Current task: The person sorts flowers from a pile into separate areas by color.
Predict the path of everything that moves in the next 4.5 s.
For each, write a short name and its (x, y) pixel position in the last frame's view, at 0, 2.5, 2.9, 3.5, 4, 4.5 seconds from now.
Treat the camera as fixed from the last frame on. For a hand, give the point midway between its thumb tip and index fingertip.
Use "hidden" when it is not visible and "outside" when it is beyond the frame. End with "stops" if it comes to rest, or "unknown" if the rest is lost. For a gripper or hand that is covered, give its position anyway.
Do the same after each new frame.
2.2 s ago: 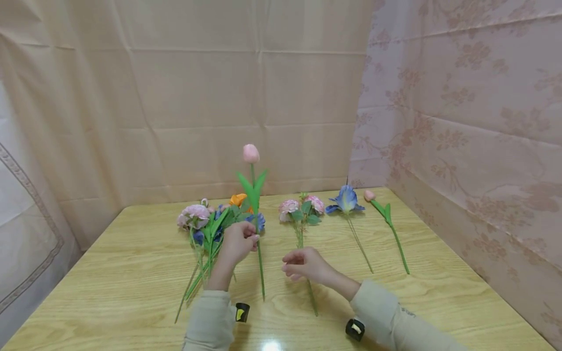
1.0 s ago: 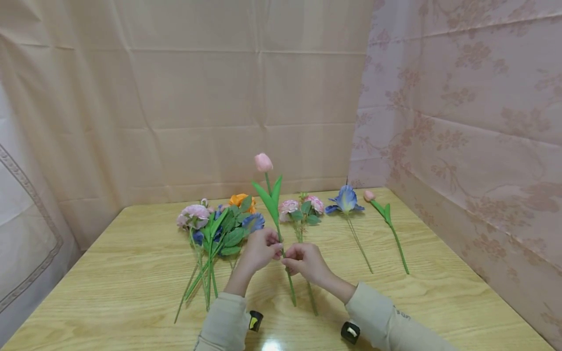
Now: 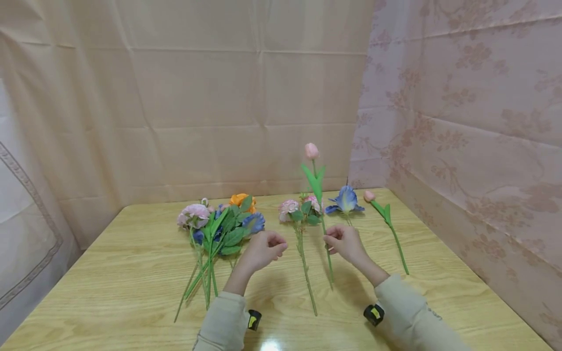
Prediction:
pink tulip with green leaves: (320, 201) hidden hidden (370, 221) stops
left hand: (288, 245) (288, 251) (286, 251) (279, 244) (230, 231) (195, 252)

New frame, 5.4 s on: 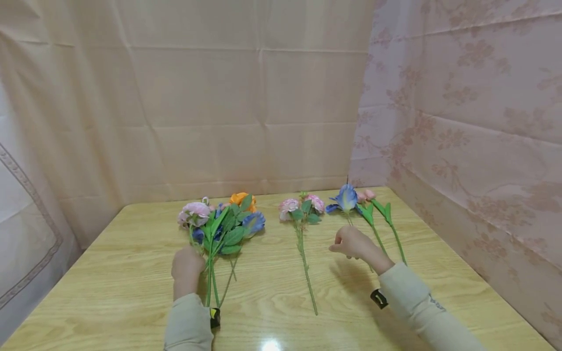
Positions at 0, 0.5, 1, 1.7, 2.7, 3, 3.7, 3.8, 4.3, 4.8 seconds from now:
pink peony stem with bud: (194, 228) (194, 220) (197, 209) (218, 194) (272, 194) (277, 191) (285, 192) (286, 192) (302, 195) (308, 205)
left hand: (197, 263) (193, 258) (193, 254) (219, 241) (269, 242) (276, 241) (281, 242) (282, 241) (286, 243) (287, 246)
right hand: (334, 250) (329, 252) (328, 252) (321, 254) (278, 265) (279, 266) (284, 265) (285, 264) (299, 255) (311, 255)

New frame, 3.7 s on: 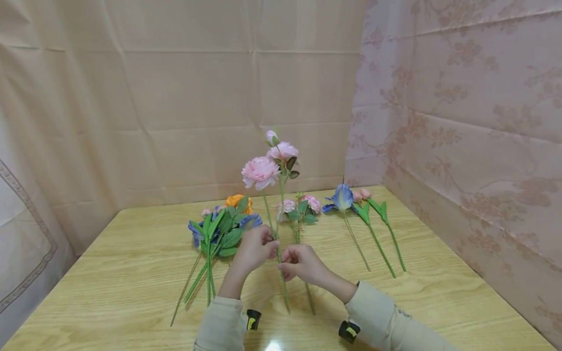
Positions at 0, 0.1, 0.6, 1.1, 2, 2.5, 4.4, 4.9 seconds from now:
pink peony stem with bud: (281, 193) (281, 193) (298, 196) (304, 206) (303, 215) stops
left hand: (278, 242) (279, 242) (282, 243) (283, 247) (284, 254) (285, 256) (209, 254) (210, 263)
right hand: (281, 266) (282, 265) (296, 255) (308, 256) (310, 265) (309, 265) stops

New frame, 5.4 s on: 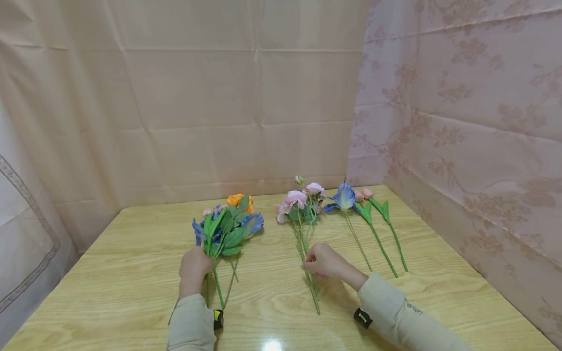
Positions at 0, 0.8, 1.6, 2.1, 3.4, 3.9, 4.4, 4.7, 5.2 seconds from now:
pink tulip with green leaves: (209, 237) (208, 224) (230, 209) (253, 210) (273, 214) (280, 209) (306, 196) (320, 192) (348, 187)
left hand: (210, 259) (202, 257) (232, 246) (256, 250) (282, 252) (286, 252) (287, 255) stops
right hand: (307, 269) (305, 270) (302, 270) (289, 267) (285, 275) (291, 270) (306, 255) (317, 248) (346, 240)

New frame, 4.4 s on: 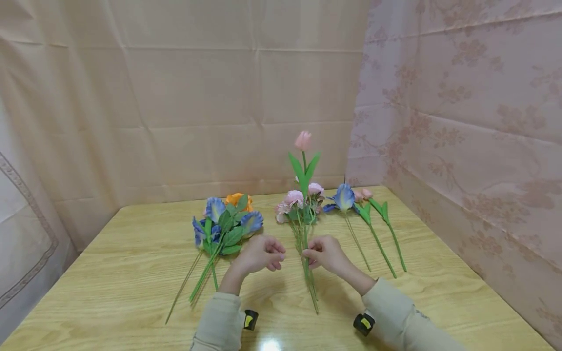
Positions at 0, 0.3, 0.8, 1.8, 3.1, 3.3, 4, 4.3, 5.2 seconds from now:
pink tulip with green leaves: (306, 196) (320, 191) (348, 187) (369, 219) (363, 220) stops
blue iris flower: (203, 235) (203, 235) (203, 235) (203, 235) (203, 235) (203, 235) (203, 235) (199, 229) (188, 213)
left hand: (286, 254) (285, 256) (286, 257) (286, 261) (242, 238) (220, 238) (190, 265) unknown
right hand: (306, 254) (317, 248) (345, 240) (374, 251) (368, 250) (357, 252) (350, 256) (348, 259) (346, 262)

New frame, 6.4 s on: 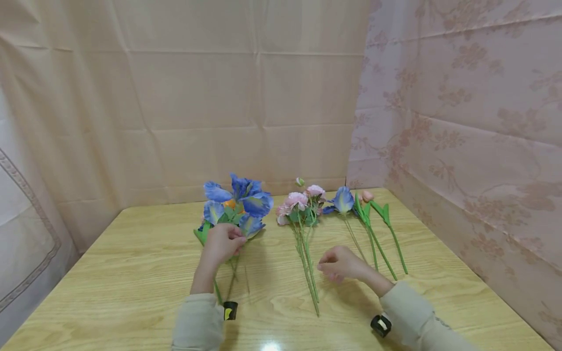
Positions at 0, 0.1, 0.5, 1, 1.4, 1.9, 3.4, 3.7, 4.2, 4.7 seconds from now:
blue iris flower: (240, 206) (244, 207) (272, 211) (283, 213) (283, 213) (303, 208) (340, 213) (341, 214) stops
left hand: (246, 239) (250, 240) (275, 245) (287, 248) (289, 248) (291, 249) (290, 252) stops
right hand: (319, 268) (317, 268) (300, 266) (284, 273) (286, 271) (308, 262) (345, 259) (346, 258) stops

